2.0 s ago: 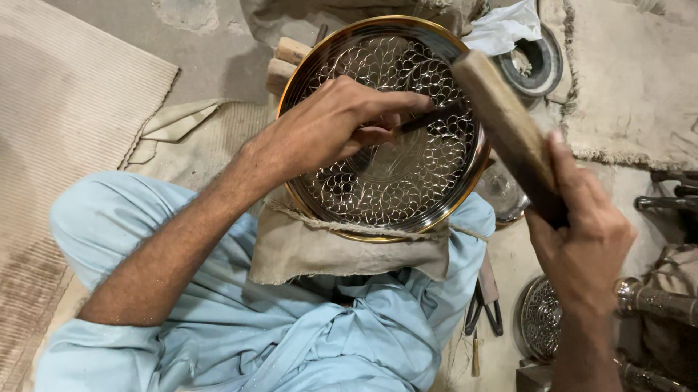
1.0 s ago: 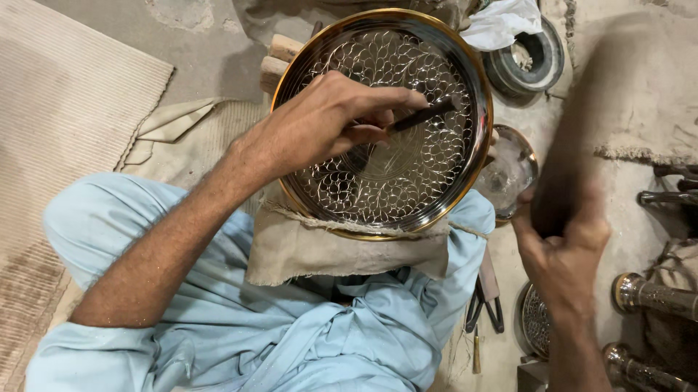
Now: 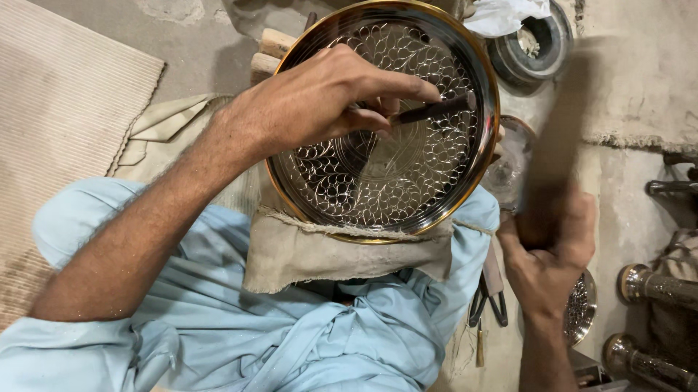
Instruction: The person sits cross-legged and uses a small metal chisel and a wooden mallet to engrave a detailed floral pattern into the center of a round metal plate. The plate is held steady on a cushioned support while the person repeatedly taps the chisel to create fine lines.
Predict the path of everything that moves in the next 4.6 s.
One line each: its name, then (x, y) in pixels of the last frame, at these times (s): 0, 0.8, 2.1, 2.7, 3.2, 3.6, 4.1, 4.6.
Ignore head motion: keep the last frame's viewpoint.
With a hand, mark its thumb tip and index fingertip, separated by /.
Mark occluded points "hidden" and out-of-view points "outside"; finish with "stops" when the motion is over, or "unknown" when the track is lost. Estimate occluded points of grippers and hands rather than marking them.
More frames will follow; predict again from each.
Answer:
small dark metal chisel: (425, 112) (428, 120) (431, 119) (426, 122) (428, 127) (420, 57) (431, 32) (460, 72)
long wooden mallet stick: (558, 147) (546, 203) (524, 194) (557, 203) (489, 189) (568, 213) (507, 212) (549, 180)
left hand: (384, 129)/(436, 92) (389, 128)/(442, 96) (385, 119)/(445, 100) (372, 102)/(439, 98) (367, 99)/(442, 106) (393, 87)/(436, 31) (412, 87)/(435, 16) (426, 114)/(470, 53)
right hand: (505, 214)/(560, 175) (494, 225)/(540, 191) (490, 228)/(546, 188) (491, 230)/(551, 204) (486, 232)/(515, 203) (496, 241)/(552, 211) (462, 244)/(474, 233) (502, 228)/(529, 192)

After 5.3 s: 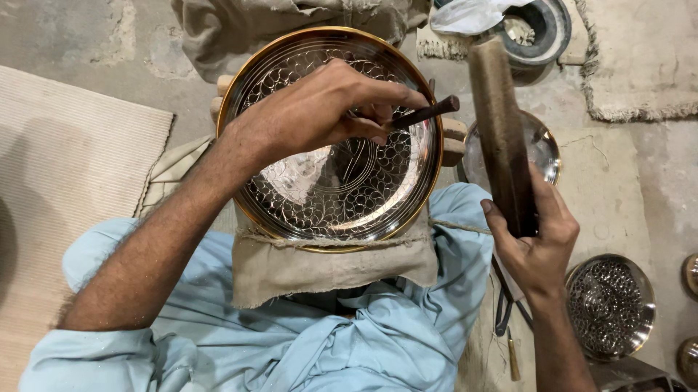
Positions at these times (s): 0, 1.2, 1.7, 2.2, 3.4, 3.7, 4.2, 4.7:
small dark metal chisel: (417, 117) (410, 123) (396, 81) (400, 89) (391, 94) (384, 89) (357, 72) (359, 73)
long wooden mallet stick: (506, 147) (581, 143) (522, 147) (528, 108) (540, 132) (489, 106) (498, 79) (479, 57)
left hand: (385, 138)/(425, 105) (377, 136)/(415, 107) (374, 112)/(401, 58) (373, 122)/(403, 74) (366, 123)/(392, 75) (357, 117)/(384, 76) (353, 108)/(358, 47) (351, 112)/(358, 49)
right hand: (490, 204)/(525, 163) (512, 194)/(553, 154) (508, 204)/(546, 142) (511, 182)/(553, 124) (526, 167)/(543, 109) (521, 166)/(533, 107) (508, 146)/(533, 80) (541, 116)/(536, 43)

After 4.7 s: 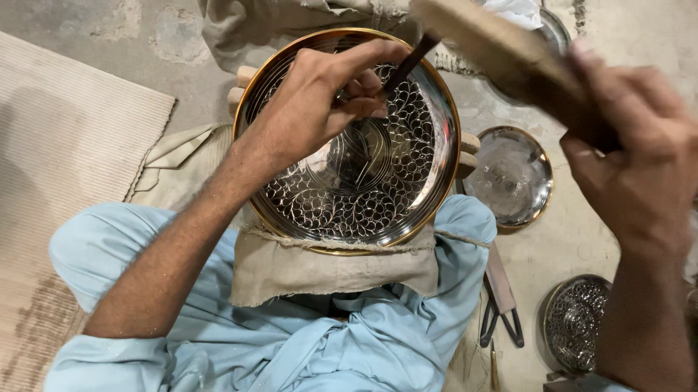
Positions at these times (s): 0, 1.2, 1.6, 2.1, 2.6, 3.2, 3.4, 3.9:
small dark metal chisel: (401, 71) (233, 173) (244, 139) (348, 81) (428, 79) (430, 87) (428, 91) (370, 78)
long wooden mallet stick: (523, 68) (484, 103) (464, 135) (540, 150) (563, 118) (591, 90) (599, 91) (591, 137)
left hand: (385, 110)/(406, 46) (251, 206)/(224, 151) (264, 179)/(244, 124) (350, 123)/(344, 60) (405, 116)/(434, 63) (403, 119)/(434, 69) (403, 122)/(433, 71) (372, 113)/(374, 55)
right hand: (576, 133)/(592, 60) (464, 162)/(485, 131) (444, 189)/(462, 159) (507, 219)/(553, 165) (539, 181)/(586, 136) (558, 160)/(593, 95) (559, 160)/(604, 97) (553, 206)/(583, 166)

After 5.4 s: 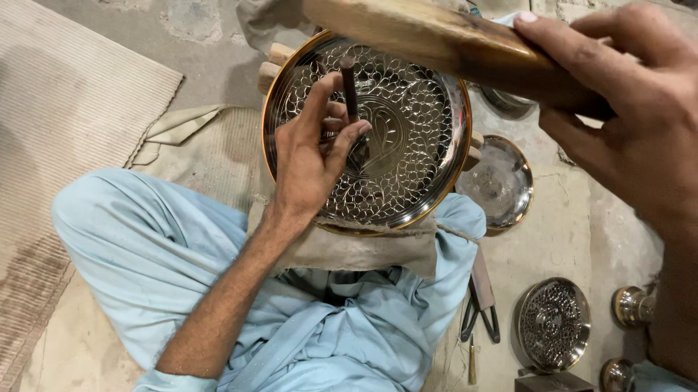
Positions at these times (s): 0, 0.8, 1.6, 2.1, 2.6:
long wooden mallet stick: (480, 52) (473, 57) (471, 26) (495, 65) (478, 74)
right hand: (541, 106)/(536, 26) (516, 105)/(490, 18) (518, 97)/outside (524, 102)/(499, 55) (538, 126)/(517, 63)

